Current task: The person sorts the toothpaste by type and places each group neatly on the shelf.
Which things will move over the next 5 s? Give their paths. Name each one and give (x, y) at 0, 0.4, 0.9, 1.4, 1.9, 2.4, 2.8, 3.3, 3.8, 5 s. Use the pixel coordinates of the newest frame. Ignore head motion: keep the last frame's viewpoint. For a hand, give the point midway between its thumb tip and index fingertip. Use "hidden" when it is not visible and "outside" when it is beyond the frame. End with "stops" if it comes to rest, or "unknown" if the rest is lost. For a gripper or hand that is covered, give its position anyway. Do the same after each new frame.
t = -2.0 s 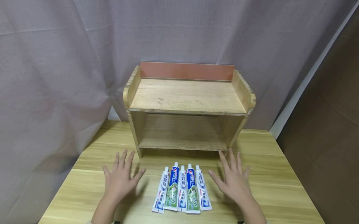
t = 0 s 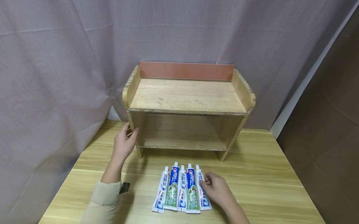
white and blue toothpaste tube: (203, 189) (202, 188) (202, 188) (201, 188) (202, 188) (201, 187) (202, 187) (202, 186) (203, 184) (204, 181)
right hand: (207, 178) (207, 182) (205, 185) (205, 185) (205, 186) (205, 185) (206, 184) (206, 182) (206, 180) (208, 177)

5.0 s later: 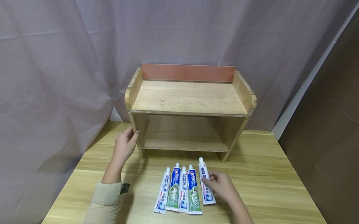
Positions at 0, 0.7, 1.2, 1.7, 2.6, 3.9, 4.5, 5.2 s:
white and blue toothpaste tube: (205, 182) (206, 181) (206, 180) (208, 177) (209, 174) (209, 169) (207, 166) (206, 161)
right hand: (209, 178) (210, 177) (210, 176) (211, 173) (213, 170) (213, 166) (212, 163) (211, 158)

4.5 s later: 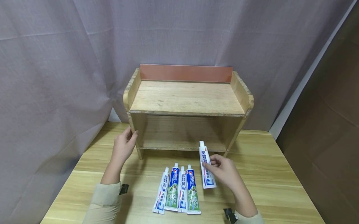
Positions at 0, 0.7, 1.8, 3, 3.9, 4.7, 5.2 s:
white and blue toothpaste tube: (206, 166) (205, 161) (206, 160) (207, 157) (209, 154) (209, 150) (210, 148)
right hand: (210, 162) (209, 158) (210, 157) (211, 154) (213, 152) (214, 148) (215, 146)

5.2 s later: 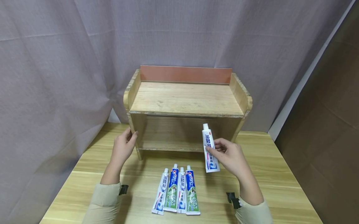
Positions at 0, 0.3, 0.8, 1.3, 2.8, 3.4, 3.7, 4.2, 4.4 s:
white and blue toothpaste tube: (209, 149) (210, 147) (210, 144) (211, 142) (212, 131) (210, 125) (211, 122) (211, 116) (211, 112)
right hand: (214, 147) (214, 146) (215, 143) (215, 141) (217, 130) (216, 124) (216, 121) (216, 115) (216, 111)

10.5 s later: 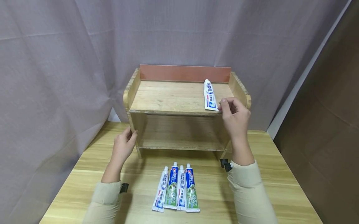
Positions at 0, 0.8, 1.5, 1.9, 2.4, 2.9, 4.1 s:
right hand: (228, 102) (227, 106) (225, 110) (223, 113) (219, 116) (218, 119) (211, 128)

